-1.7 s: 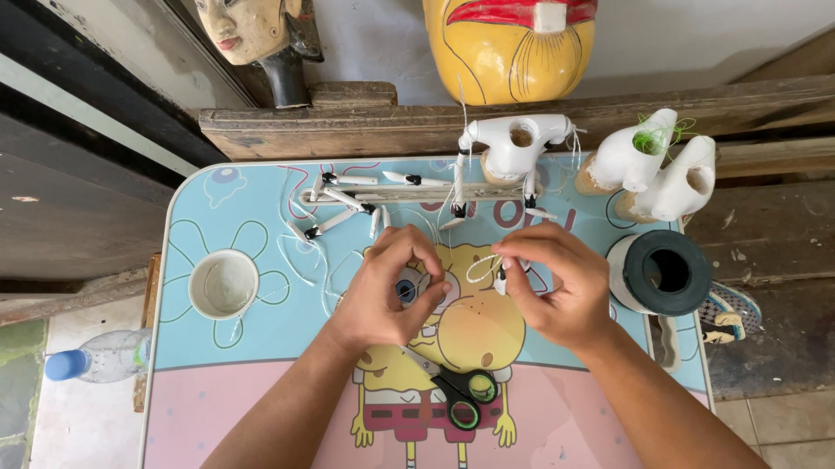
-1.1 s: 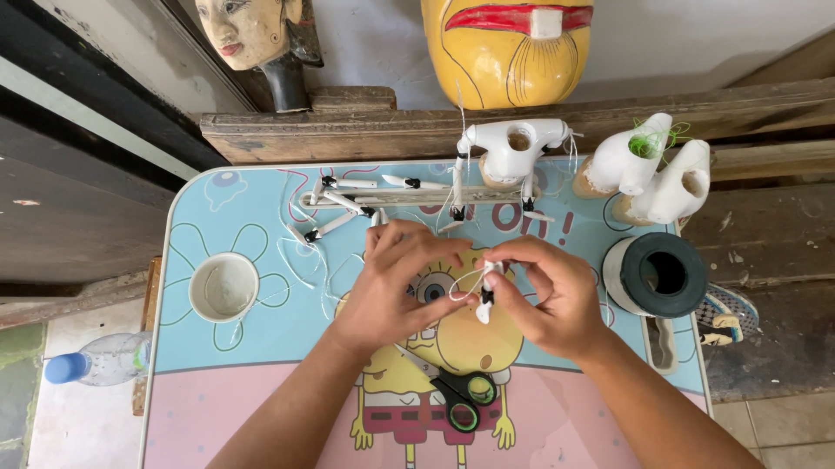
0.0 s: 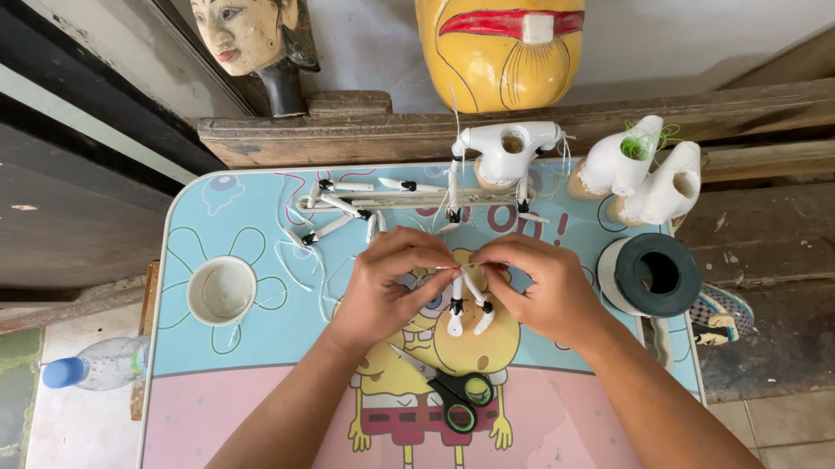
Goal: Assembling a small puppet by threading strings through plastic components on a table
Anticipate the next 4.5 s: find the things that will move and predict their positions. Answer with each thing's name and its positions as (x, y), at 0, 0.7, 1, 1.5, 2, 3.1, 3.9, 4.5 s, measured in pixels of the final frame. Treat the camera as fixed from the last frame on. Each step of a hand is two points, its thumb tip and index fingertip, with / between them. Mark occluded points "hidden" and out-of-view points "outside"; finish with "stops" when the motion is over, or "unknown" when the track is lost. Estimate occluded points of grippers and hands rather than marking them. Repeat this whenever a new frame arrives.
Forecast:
left hand: (459, 270)/(458, 267) (449, 271)/(450, 262) (452, 278)/(452, 265) (449, 273)/(447, 258) (456, 279)/(451, 262) (463, 286)/(457, 248) (459, 278)/(461, 281) (460, 276)/(461, 269)
right hand: (490, 265)/(474, 259) (471, 284)/(461, 258) (461, 283)/(452, 270) (464, 280)/(457, 268) (464, 278)/(459, 270) (464, 281)/(462, 279) (479, 273)/(478, 260) (461, 283)/(453, 292)

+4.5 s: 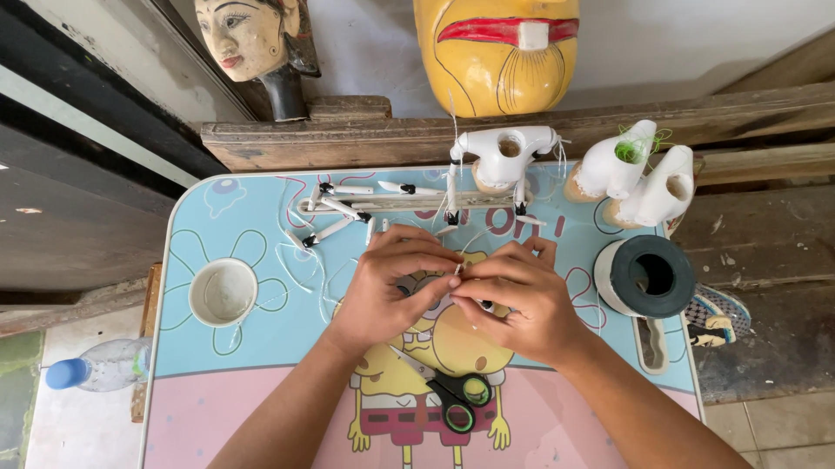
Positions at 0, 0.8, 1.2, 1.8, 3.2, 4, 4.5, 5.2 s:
right hand: (460, 285)/(451, 293) (466, 271)/(462, 269) (468, 270)/(468, 264) (467, 272)/(462, 267) (467, 261)/(463, 259) (467, 265)/(465, 266) (471, 264)/(463, 262) (479, 265)/(476, 263)

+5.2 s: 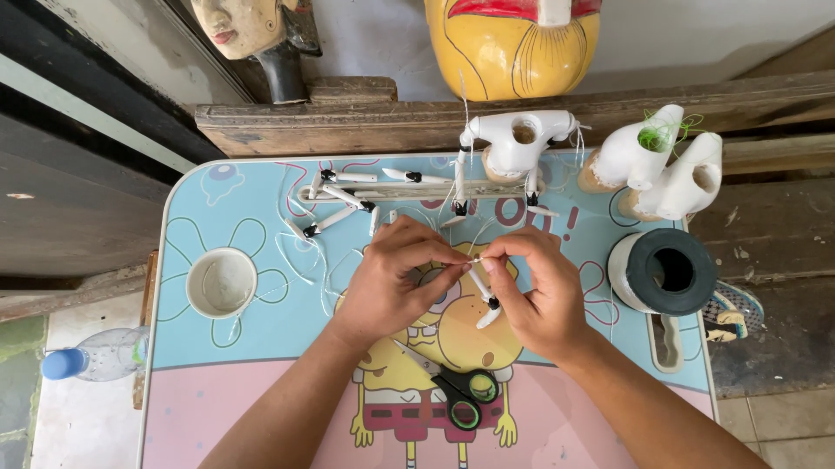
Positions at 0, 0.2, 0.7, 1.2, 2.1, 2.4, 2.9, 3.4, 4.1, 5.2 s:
white jointed puppet limb pieces with string: (479, 283) (478, 285) (467, 280) (451, 272) (435, 269) (436, 267) (428, 266) (418, 262) (435, 270) (470, 290)
left hand: (466, 267)/(466, 264) (467, 269)/(466, 266) (462, 264)/(465, 258) (468, 279)/(465, 261) (456, 278)/(458, 261) (450, 273)/(455, 265) (443, 273)/(453, 264) (440, 262)/(440, 261) (460, 273)/(458, 270) (465, 294)/(466, 281)
right hand: (489, 259)/(485, 257) (490, 262)/(484, 262) (482, 259)/(473, 259) (477, 265)/(468, 269) (493, 263)/(487, 270) (498, 263)/(493, 269) (497, 262)/(493, 264) (491, 261)/(513, 233) (469, 272)/(462, 263) (486, 273)/(479, 265)

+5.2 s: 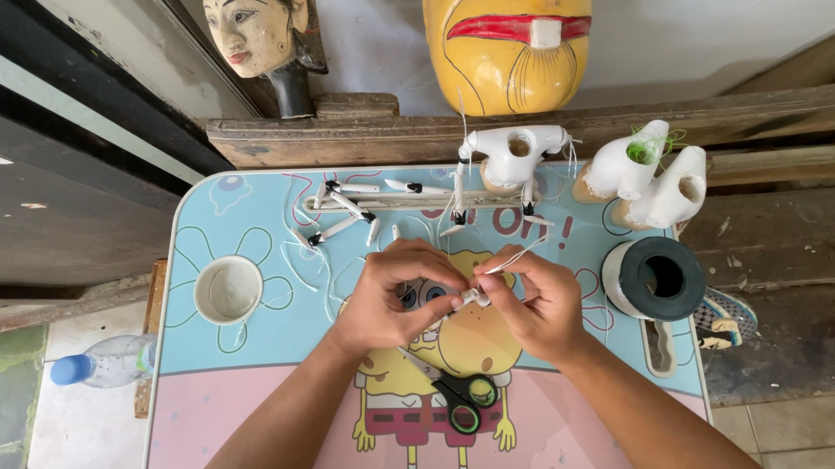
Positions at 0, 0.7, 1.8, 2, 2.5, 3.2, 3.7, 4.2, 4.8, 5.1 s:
white jointed puppet limb pieces with string: (470, 296) (464, 294) (457, 281) (457, 280) (458, 277) (460, 280) (460, 281) (457, 276) (450, 283) (452, 282)
left hand: (465, 299)/(466, 286) (462, 283)/(463, 278) (453, 272)/(457, 270) (449, 279)/(452, 278) (436, 280)/(433, 284) (463, 276)/(461, 266) (473, 285)/(468, 265) (461, 279)/(462, 272) stops
right hand: (485, 279)/(477, 271) (472, 271)/(464, 270) (474, 274)/(470, 268) (472, 273)/(467, 270) (477, 267)/(466, 266) (475, 279)/(476, 272) (476, 275)/(469, 271) (467, 283)/(472, 264) (460, 288)/(456, 274) (465, 279)/(463, 276)

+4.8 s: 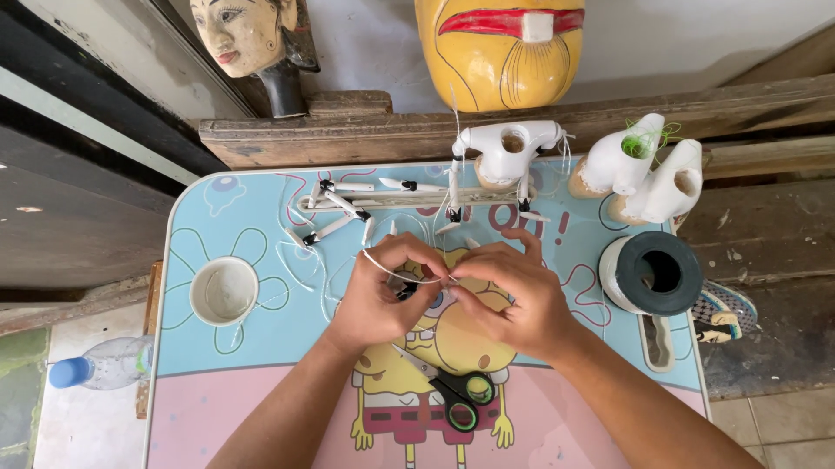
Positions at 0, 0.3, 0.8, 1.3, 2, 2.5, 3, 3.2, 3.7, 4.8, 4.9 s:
white jointed puppet limb pieces with string: (445, 281) (447, 280) (448, 284) (445, 280) (450, 273) (451, 274) (452, 274) (453, 275) (461, 275) stops
left hand: (448, 279)/(451, 271) (453, 282)/(456, 271) (449, 280)/(450, 272) (447, 278)/(450, 267) (450, 269)/(448, 253) (453, 266)/(450, 260) stops
right hand: (455, 286)/(451, 272) (460, 277)/(458, 273) (464, 281)/(459, 279) (460, 278)/(458, 284) (467, 271)/(459, 260) (471, 263)/(465, 260) (464, 271)/(461, 265) (466, 275)/(463, 271) (474, 273)/(474, 264) (484, 250)/(477, 247) (494, 243)/(484, 240)

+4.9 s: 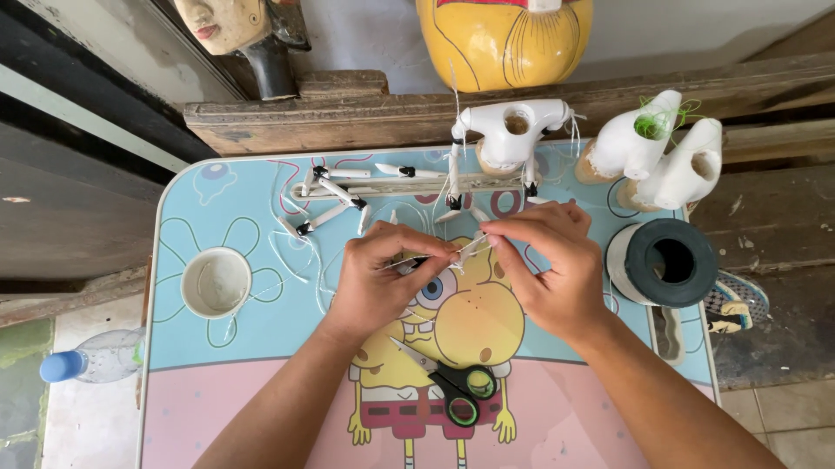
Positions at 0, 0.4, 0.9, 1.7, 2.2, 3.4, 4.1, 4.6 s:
left hand: (454, 253)/(451, 254) (460, 255)/(457, 254) (453, 253)/(447, 245) (438, 250)/(405, 258) (432, 262)/(399, 236) (464, 276)/(459, 271) (455, 273)/(456, 274) (442, 270)/(449, 271)
right hand: (497, 231)/(486, 228) (477, 253)/(467, 240) (495, 233)/(490, 233) (501, 222)/(494, 229) (479, 245)/(473, 242) (492, 237)/(485, 237) (506, 231)/(499, 231) (500, 234)/(494, 234)

